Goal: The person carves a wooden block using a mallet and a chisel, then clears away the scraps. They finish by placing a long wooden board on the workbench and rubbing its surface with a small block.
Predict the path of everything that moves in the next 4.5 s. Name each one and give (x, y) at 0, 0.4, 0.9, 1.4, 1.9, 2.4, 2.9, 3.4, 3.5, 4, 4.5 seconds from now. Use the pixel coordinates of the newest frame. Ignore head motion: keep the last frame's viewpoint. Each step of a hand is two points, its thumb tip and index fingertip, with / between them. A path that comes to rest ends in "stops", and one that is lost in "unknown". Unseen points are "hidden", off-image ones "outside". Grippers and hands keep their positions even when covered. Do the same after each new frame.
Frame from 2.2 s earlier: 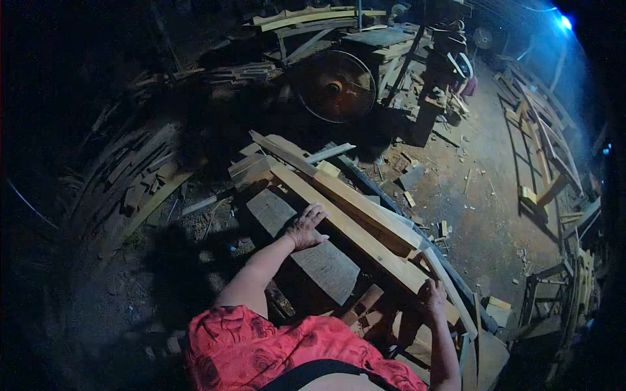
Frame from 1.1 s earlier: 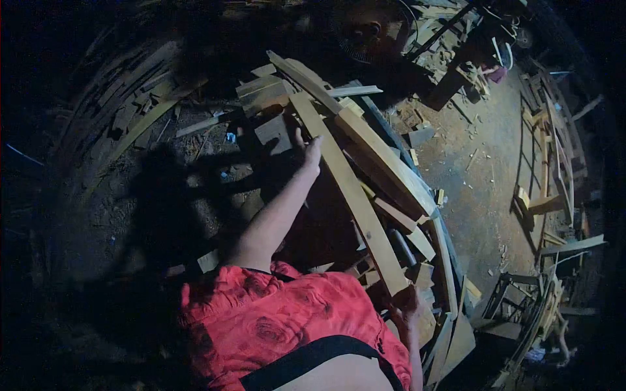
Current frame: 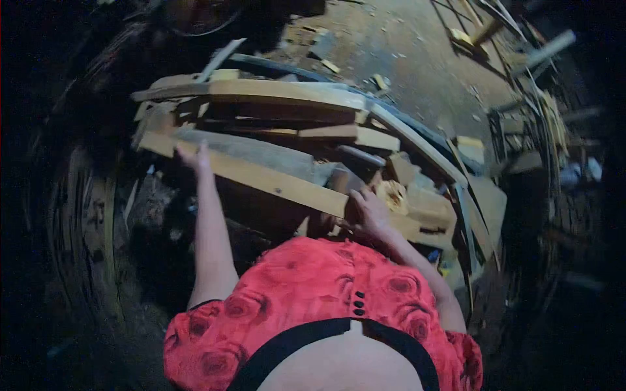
long wooden board: (249, 175) (279, 189) (284, 183) (263, 180) (277, 186) (270, 182) (268, 184) (268, 181) (262, 180) (252, 172) (250, 168)
carved hollowed wooden block: (392, 196) (392, 196) (392, 196) (392, 196) (392, 196) (388, 191) (378, 187) stops
left hand: (204, 140)/(176, 143) (202, 141)/(177, 139) (197, 143)/(175, 143) (195, 141)/(168, 143) (194, 140)/(169, 139) (193, 140)/(169, 140) (191, 140)/(168, 140) (195, 139)/(170, 139) (195, 139)/(168, 145) (201, 142)/(185, 156) (205, 142)/(194, 155)
right hand: (344, 221)/(353, 191) (408, 182)/(420, 170) (396, 232)/(408, 201) (390, 235)/(399, 203) (394, 221)/(408, 201) (375, 206)/(392, 176) (374, 203)/(388, 175) (368, 227)/(371, 201) (366, 224)/(369, 199) (373, 234)/(370, 206) (364, 249)/(353, 225)

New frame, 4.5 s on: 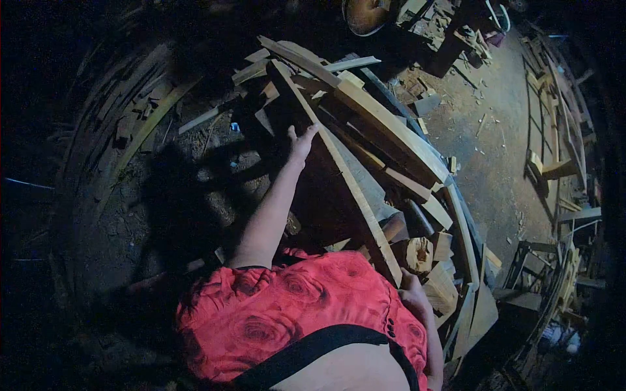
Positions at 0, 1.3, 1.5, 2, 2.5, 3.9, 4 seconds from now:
long wooden board: (342, 171) (334, 182) (328, 187) (327, 185) (328, 185) (339, 182) (340, 182)
left hand: (318, 125)/(293, 126) (308, 124)/(284, 106) (308, 122)/(283, 105) (304, 121)/(279, 108) stops
right hand: (387, 291)/(389, 267) (390, 260)/(397, 253) (413, 263)/(424, 255) (412, 259)/(437, 245) (402, 272)/(426, 252) (367, 272)/(365, 256) (366, 270)/(363, 259)

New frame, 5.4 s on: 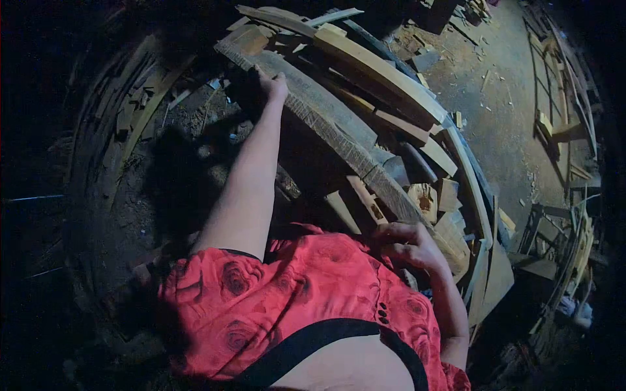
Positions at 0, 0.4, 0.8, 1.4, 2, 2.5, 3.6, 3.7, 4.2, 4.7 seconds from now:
long wooden board: (331, 132) (333, 133) (330, 130) (302, 111) (313, 135) (340, 150) stops
small rectangular rubbing block: (389, 237) (372, 171) (365, 165) (309, 113) (294, 93) (310, 105) stops
left hand: (283, 76)/(254, 65) (285, 72)/(254, 65) (282, 72)/(251, 64) (255, 57)/(230, 54) (258, 56)/(241, 52) (255, 55)/(237, 53) (253, 56)/(232, 55) stops
right hand: (387, 251)/(378, 234) (385, 219)/(381, 189) (374, 197)/(369, 159) (323, 140)/(314, 106) (308, 113)/(297, 86) (312, 127)/(306, 98) stops

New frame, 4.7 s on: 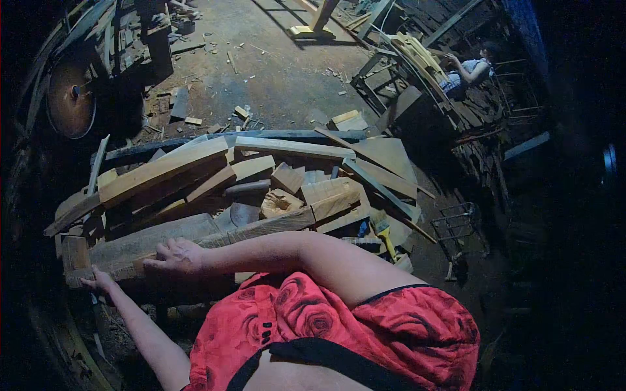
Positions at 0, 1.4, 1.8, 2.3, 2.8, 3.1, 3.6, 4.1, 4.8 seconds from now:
long wooden board: (201, 244) (202, 249) (199, 251) (197, 252) (202, 246) (197, 252) (163, 254) (173, 250) (169, 249)
small rectangular rubbing block: (152, 264) (153, 264) (172, 258) (219, 238) (147, 259) (188, 254) (164, 265) (165, 266) (170, 252)
right hand: (169, 269)/(145, 261) (174, 267)/(149, 259) (195, 261)/(170, 254) (245, 245)/(217, 235) (166, 267)/(142, 254) (214, 256)/(186, 252) (194, 267)/(163, 260) (194, 267)/(166, 262) (197, 257)/(171, 249)

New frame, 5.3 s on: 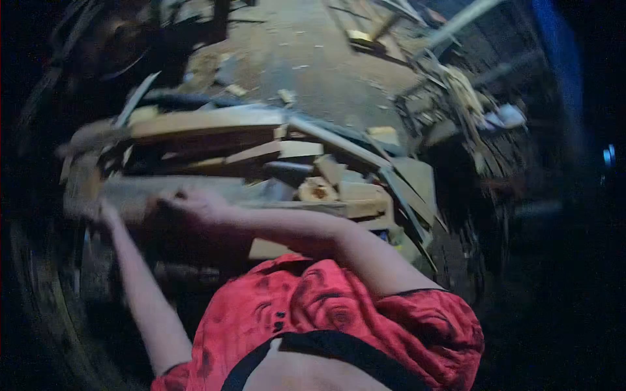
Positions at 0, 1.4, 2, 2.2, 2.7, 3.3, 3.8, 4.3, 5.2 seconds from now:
long wooden board: (210, 207) (209, 212) (208, 213) (213, 213) (211, 215) hidden hidden (185, 203) (185, 207)
small rectangular rubbing block: (166, 201) (236, 216) (187, 215) (180, 214) (275, 219) (177, 225) (292, 214) (151, 204) (184, 223)
right hand: (181, 211)/(163, 198) (258, 229)/(233, 214) (213, 225)/(186, 211) (202, 223)/(177, 211) (295, 231)/(275, 216) (200, 230)/(175, 223) (314, 226)/(296, 210) (178, 216)/(155, 197) (216, 232)/(189, 219)

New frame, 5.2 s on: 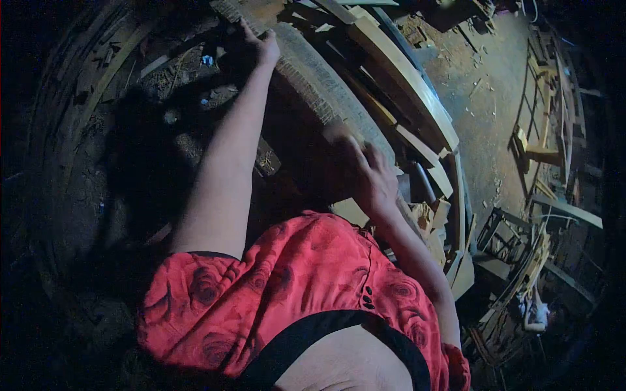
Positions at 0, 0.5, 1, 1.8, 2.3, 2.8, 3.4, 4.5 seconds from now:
long wooden board: (329, 117) (335, 130) (334, 122) (326, 127) (328, 124) (327, 126) (325, 125) (305, 93)
small rectangular rubbing block: (341, 137) (357, 166) (383, 168) (413, 205) (336, 112) (337, 114) (333, 110) (329, 111)
left hand: (272, 32)/(239, 22) (273, 30)/(240, 19) (274, 31)/(240, 19) (266, 30)/(239, 20) (272, 29)/(242, 17) (270, 29)/(240, 17) (270, 34)/(241, 21) (261, 30)/(226, 19)
right hand: (356, 173)/(353, 141) (370, 197)/(370, 168) (383, 196)/(391, 169) (402, 230)/(417, 206) (352, 156)/(348, 114) (349, 154)/(348, 113) (345, 151)/(341, 110) (343, 143)/(338, 111)

